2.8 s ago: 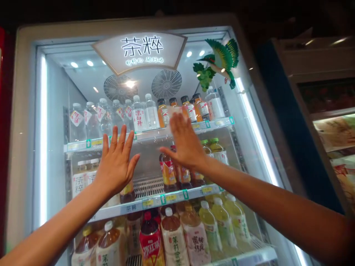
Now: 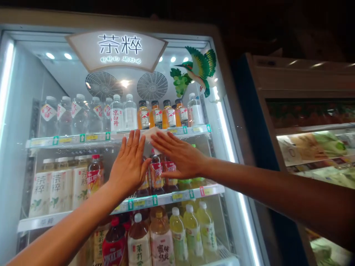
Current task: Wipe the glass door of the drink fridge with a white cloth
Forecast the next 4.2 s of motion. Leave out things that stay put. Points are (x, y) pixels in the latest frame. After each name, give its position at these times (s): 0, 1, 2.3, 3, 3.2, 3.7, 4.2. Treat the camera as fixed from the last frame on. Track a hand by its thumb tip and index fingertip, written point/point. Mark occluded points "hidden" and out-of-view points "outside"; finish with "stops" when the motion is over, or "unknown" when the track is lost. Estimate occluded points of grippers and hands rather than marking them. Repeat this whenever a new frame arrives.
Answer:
white folded cloth: (153, 136) (137, 189) (125, 219) outside (159, 222) (194, 228) (214, 256)
left hand: (149, 159)/(146, 135) (114, 215)/(111, 189) (87, 245)/(81, 222) outside outside/(108, 265) outside/(163, 252) outside/(174, 248)
right hand: (161, 175)/(154, 136) (147, 230)/(138, 184) (102, 260)/(107, 236) outside outside/(146, 242) outside/(189, 244) outside/(205, 253)

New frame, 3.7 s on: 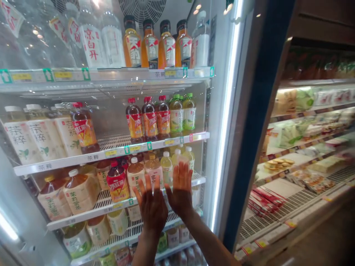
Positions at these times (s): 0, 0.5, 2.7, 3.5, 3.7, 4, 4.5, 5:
white folded cloth: (182, 161) (194, 176) (109, 173) (187, 153) (218, 108) (203, 128) (126, 111) (58, 149)
left hand: (157, 193)/(157, 177) (164, 188)/(166, 174) (76, 195)/(73, 178) (151, 162)/(150, 146) (160, 158)/(162, 142) (155, 158)/(156, 142) (90, 165)/(74, 147) (24, 188)/outside
right hand: (167, 185)/(177, 171) (179, 189)/(188, 174) (96, 190)/(98, 173) (168, 170)/(181, 150) (191, 139)/(211, 119) (180, 152)/(196, 132) (109, 154)/(116, 127) (45, 188)/(36, 162)

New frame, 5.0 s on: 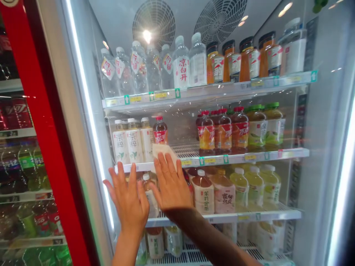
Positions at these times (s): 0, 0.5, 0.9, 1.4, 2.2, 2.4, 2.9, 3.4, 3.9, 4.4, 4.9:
white folded cloth: (163, 153) (194, 188) (256, 187) (309, 208) (249, 235) (231, 193) (196, 193) (225, 202) (276, 178) (302, 122) (273, 77)
left hand: (138, 184)/(133, 166) (166, 201)/(164, 182) (218, 198)/(227, 178) (261, 221)/(287, 206) (212, 238)/(217, 223) (196, 237)/(196, 221) (172, 239)/(165, 222) (202, 225)/(196, 204) (272, 199)/(253, 176) (286, 135)/(304, 110) (219, 126)/(224, 90)
right hand: (151, 186)/(154, 163) (180, 204)/(190, 181) (233, 204)/(253, 182) (282, 222)/(307, 203) (234, 249)/(246, 230) (210, 230)/(223, 209) (179, 230)/(184, 208) (211, 224)/(213, 199) (265, 201)/(262, 171) (288, 162)/(271, 125) (253, 133)/(262, 92)

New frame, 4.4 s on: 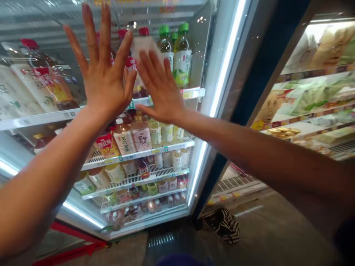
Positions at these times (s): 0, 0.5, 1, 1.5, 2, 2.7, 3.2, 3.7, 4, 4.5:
white folded cloth: (144, 50) outside hidden outside outside outside outside outside outside hidden
left hand: (131, 68)/(133, 26) (31, 49)/outside outside outside unknown
right hand: (130, 98)/(131, 57) (90, 65)/outside outside outside outside (110, 50)/outside (172, 42)/outside (149, 19)/outside (84, 36)/outside outside

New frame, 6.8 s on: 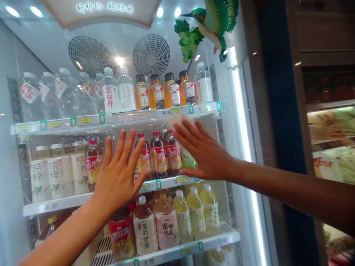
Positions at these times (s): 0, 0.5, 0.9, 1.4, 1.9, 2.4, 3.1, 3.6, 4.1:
white folded cloth: (179, 123) (83, 159) (42, 163) (119, 191) (204, 190) (224, 135) (156, 181) (55, 256) (70, 209)
left hand: (147, 169)/(144, 139) (72, 183)/(55, 155) (29, 197)/(2, 170) (83, 227)/(60, 204) (173, 216)/(161, 188) (191, 202)/(184, 176) (113, 241)/(108, 221) (37, 263)/(17, 241) outside/(7, 253)
right hand: (179, 180)/(174, 137) (96, 204)/(74, 162) (45, 218)/(30, 175) (105, 242)/(109, 201) (193, 230)/(201, 198) (196, 191)/(215, 157) (148, 242)/(146, 207) outside/(53, 248) (62, 262)/(50, 228)

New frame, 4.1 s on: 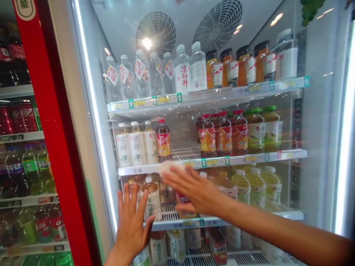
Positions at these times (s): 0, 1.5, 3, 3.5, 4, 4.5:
white folded cloth: (169, 169) (338, 145) (152, 151) (225, 116) (277, 155) (290, 150)
left hand: (147, 209)/(145, 191) (275, 205)/(287, 183) (137, 215)/(134, 197) (172, 197)/(173, 179) (263, 175)/(276, 150) (281, 169)/(298, 144)
right hand: (173, 205)/(166, 180) (314, 198)/(326, 166) (157, 190)/(145, 165) (212, 173)/(211, 142) (294, 183)/(287, 152) (305, 180)/(300, 148)

